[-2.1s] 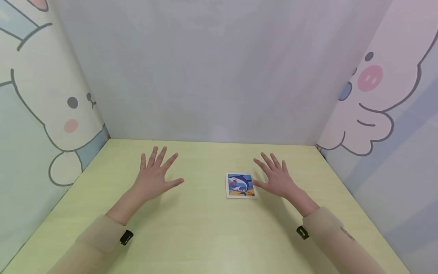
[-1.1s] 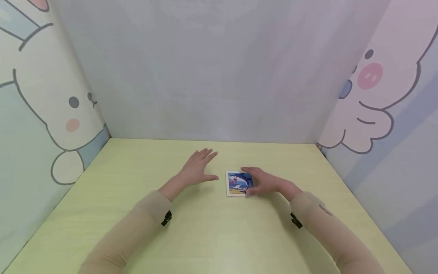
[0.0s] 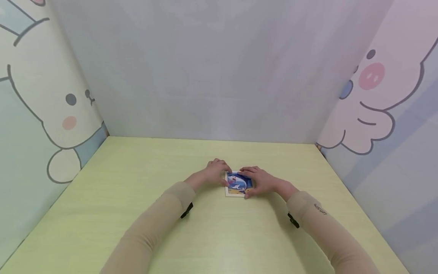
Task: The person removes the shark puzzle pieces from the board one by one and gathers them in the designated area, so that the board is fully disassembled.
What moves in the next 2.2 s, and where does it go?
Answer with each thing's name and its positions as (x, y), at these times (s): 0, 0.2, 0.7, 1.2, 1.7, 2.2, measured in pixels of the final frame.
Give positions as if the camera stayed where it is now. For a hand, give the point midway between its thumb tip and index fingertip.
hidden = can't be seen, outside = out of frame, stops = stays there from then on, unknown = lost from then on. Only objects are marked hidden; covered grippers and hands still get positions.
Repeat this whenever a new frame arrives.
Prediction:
blue and white corner puzzle piece: (231, 176) (231, 175) (231, 175) (231, 174) (230, 173) (221, 165)
left hand: (232, 180) (232, 180) (231, 179) (231, 177) (230, 171) (221, 163)

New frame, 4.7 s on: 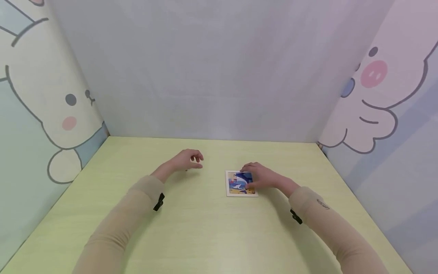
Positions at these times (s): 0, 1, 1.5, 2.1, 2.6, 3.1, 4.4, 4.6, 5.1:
dark blue edge puzzle piece: (240, 175) (240, 175) (240, 175) (240, 175) (240, 174) (240, 174) (236, 167) (231, 164) (218, 160)
left hand: (201, 164) (234, 176) (237, 178) (236, 179) (236, 176) (238, 175) (233, 167) (229, 163) (215, 160)

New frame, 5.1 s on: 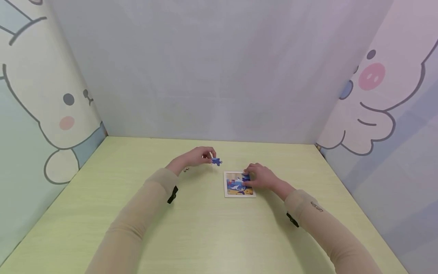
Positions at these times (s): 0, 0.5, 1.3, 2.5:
dark blue edge puzzle piece: (216, 161) (203, 163) (198, 167) hidden
left hand: (214, 161) (200, 162) (195, 166) (221, 164)

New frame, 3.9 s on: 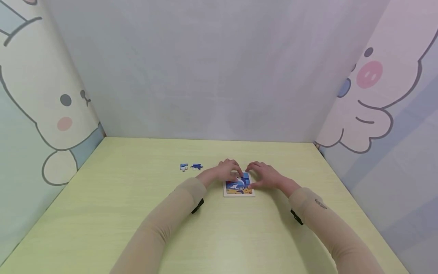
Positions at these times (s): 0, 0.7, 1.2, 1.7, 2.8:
light blue corner puzzle piece: (246, 176) (246, 174) (245, 174) (245, 172) (220, 164)
left hand: (241, 180) (242, 178) (245, 174) (244, 171) (218, 162)

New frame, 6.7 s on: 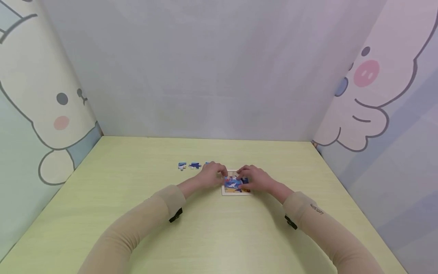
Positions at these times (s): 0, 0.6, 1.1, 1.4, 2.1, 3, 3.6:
pink and blue edge puzzle piece: (228, 180) (226, 177) (218, 170) (208, 167) (185, 175) (181, 176) (181, 177)
left hand: (227, 182) (224, 176) (215, 170) (204, 169) (180, 174) (177, 176) (188, 169)

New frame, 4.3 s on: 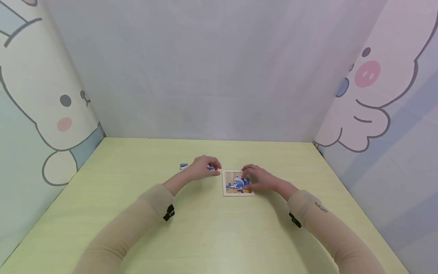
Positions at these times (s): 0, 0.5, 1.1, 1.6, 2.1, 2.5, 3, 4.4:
white and blue center puzzle piece: (239, 182) (239, 182) (238, 182) (238, 182) (238, 181) (238, 180) (232, 174) (197, 176)
left hand: (220, 173) (234, 178) (236, 183) (237, 183) (237, 180) (239, 178) (230, 172) (196, 174)

